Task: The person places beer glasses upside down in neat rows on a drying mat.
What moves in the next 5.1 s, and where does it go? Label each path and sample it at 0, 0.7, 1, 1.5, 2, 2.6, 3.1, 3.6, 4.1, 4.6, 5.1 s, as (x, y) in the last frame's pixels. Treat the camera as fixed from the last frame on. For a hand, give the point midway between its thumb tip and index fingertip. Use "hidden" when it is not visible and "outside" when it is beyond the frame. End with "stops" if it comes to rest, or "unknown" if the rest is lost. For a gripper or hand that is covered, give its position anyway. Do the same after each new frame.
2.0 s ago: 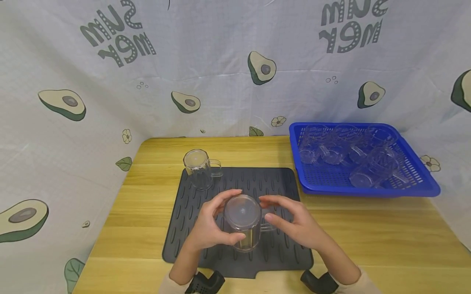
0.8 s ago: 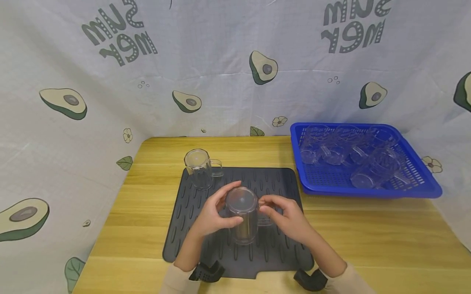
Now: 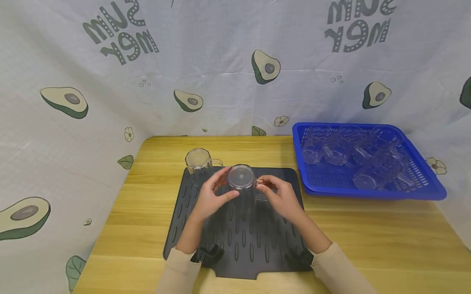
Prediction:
clear beer mug: (242, 189) (237, 172) (237, 170) stops
left hand: (242, 180) (238, 166) (238, 165) (237, 165) (238, 165) (234, 165) (233, 169) (229, 184) (222, 197) (213, 209) (211, 222)
right hand: (266, 185) (260, 169) (259, 168) (258, 167) (260, 163) (263, 161) (270, 162) (281, 165) (299, 169) (315, 170) (338, 166)

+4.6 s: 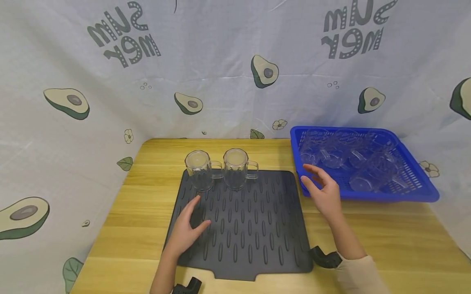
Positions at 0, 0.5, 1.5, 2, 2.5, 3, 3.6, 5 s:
clear beer mug: (374, 172) (374, 172) (374, 172) (374, 172) (373, 172) (373, 171) (377, 170) (361, 157)
left hand: (212, 210) (210, 223) unknown
right hand: (312, 172) (335, 168) (414, 164) (415, 168) (406, 179) (401, 181) (397, 179) (400, 163)

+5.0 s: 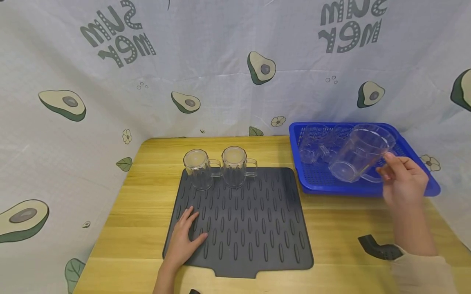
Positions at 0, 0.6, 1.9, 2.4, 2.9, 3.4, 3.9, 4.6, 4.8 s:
clear beer mug: (361, 153) (343, 155) (294, 179) (279, 186) (267, 191) (260, 195) (260, 196) (253, 199) (250, 202)
right hand: (400, 158) (388, 165) (336, 184) (320, 188) (307, 192) (297, 195) (297, 197) (288, 203) (285, 209)

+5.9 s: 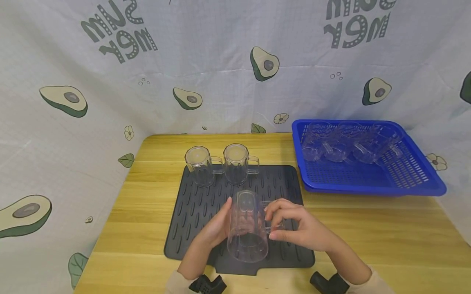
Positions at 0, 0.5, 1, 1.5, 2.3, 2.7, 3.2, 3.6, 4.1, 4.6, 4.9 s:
clear beer mug: (247, 226) (248, 231) (245, 233) (248, 231) (250, 229) (254, 225) (259, 216) (262, 210) (264, 204) (268, 194) (268, 185)
left hand: (249, 203) (255, 205) (256, 208) (252, 207) (253, 208) (260, 213) (266, 208) (270, 203) (270, 195) (272, 185) (272, 176)
right hand: (282, 236) (282, 241) (279, 229) (281, 213) (282, 210) (282, 209) (286, 208) (288, 206) (291, 200) (294, 191) (294, 183)

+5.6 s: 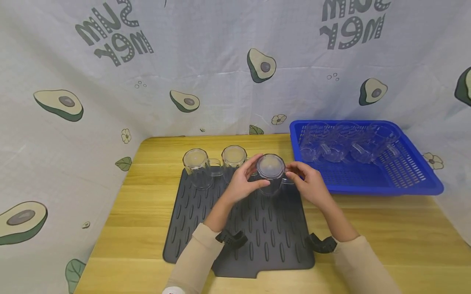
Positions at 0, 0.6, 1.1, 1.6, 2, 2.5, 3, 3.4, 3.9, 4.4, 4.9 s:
left hand: (273, 168) (276, 166) (278, 165) (275, 163) (267, 171) (245, 186) (224, 204) (214, 210) (204, 218) (200, 221) (201, 223)
right hand: (295, 170) (296, 166) (297, 165) (299, 164) (304, 164) (313, 163) (318, 162) (322, 160) (331, 152) (338, 145) (333, 150)

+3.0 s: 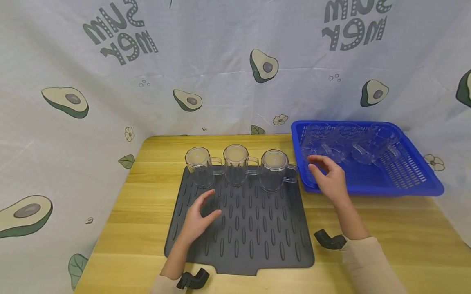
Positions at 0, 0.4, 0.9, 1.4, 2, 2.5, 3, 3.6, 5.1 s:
clear beer mug: (312, 144) (312, 144) (312, 144) (312, 144) (313, 144) (315, 149) (315, 149) (315, 152) (322, 145)
left hand: (225, 202) (215, 208) (206, 215) (201, 219) (202, 221) unknown
right hand: (318, 161) (323, 159) (332, 152) (338, 145) (334, 150) (329, 158) (330, 155) (333, 151) (346, 143)

